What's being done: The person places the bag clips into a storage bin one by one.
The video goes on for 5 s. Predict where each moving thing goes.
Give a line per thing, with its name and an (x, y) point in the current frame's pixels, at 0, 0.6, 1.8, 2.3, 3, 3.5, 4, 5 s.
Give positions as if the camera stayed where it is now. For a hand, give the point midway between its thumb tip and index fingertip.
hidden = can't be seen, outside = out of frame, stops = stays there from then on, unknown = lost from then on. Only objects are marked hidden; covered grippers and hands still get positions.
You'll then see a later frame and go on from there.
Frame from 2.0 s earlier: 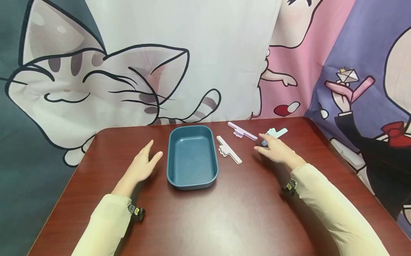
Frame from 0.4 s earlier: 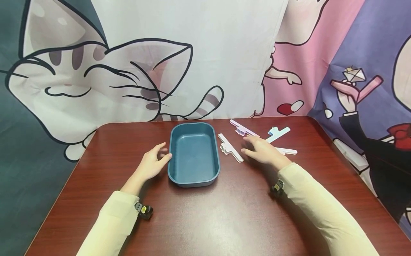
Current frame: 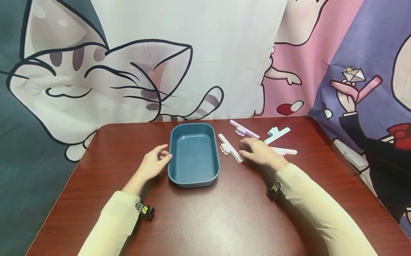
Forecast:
right hand: (241, 146) (238, 149) (228, 152) (226, 153) (227, 151) (226, 147) (228, 143) (230, 148)

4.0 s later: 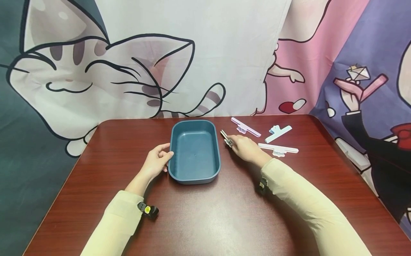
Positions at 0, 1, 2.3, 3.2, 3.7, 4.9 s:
cream bag clip with piano key pattern: (231, 144) (234, 145) (237, 143) (240, 146) (237, 147) (231, 148)
right hand: (229, 141) (231, 146) (233, 138) (241, 142) (239, 138) (236, 141)

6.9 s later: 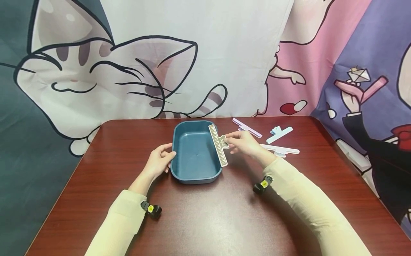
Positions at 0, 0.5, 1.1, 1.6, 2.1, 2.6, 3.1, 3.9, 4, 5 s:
cream bag clip with piano key pattern: (219, 145) (214, 144) (210, 146) (206, 147) (204, 149) (201, 152) (200, 156) (198, 160) (198, 161) (196, 165)
right hand: (224, 140) (219, 140) (216, 142) (213, 144) (210, 146) (206, 147) (203, 150) (199, 154) (199, 155) (194, 159)

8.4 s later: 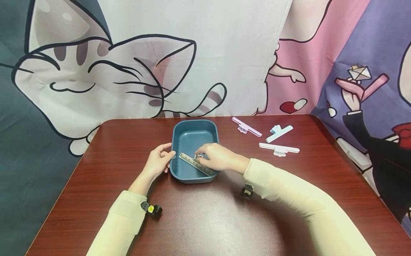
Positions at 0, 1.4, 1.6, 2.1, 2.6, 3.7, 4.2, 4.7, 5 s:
right hand: (195, 157) (206, 151) (207, 151) (211, 149) (214, 147) (224, 144) (227, 143) (229, 141) (231, 141)

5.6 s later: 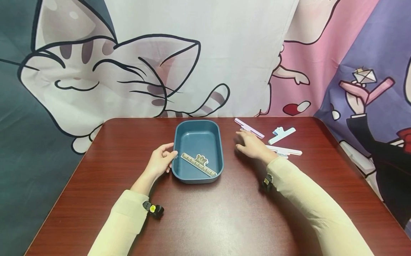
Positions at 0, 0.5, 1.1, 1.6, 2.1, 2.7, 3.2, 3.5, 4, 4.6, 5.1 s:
light purple bag clip: (249, 128) (249, 128) (249, 128) (247, 132) (247, 134) (246, 136) (245, 138) stops

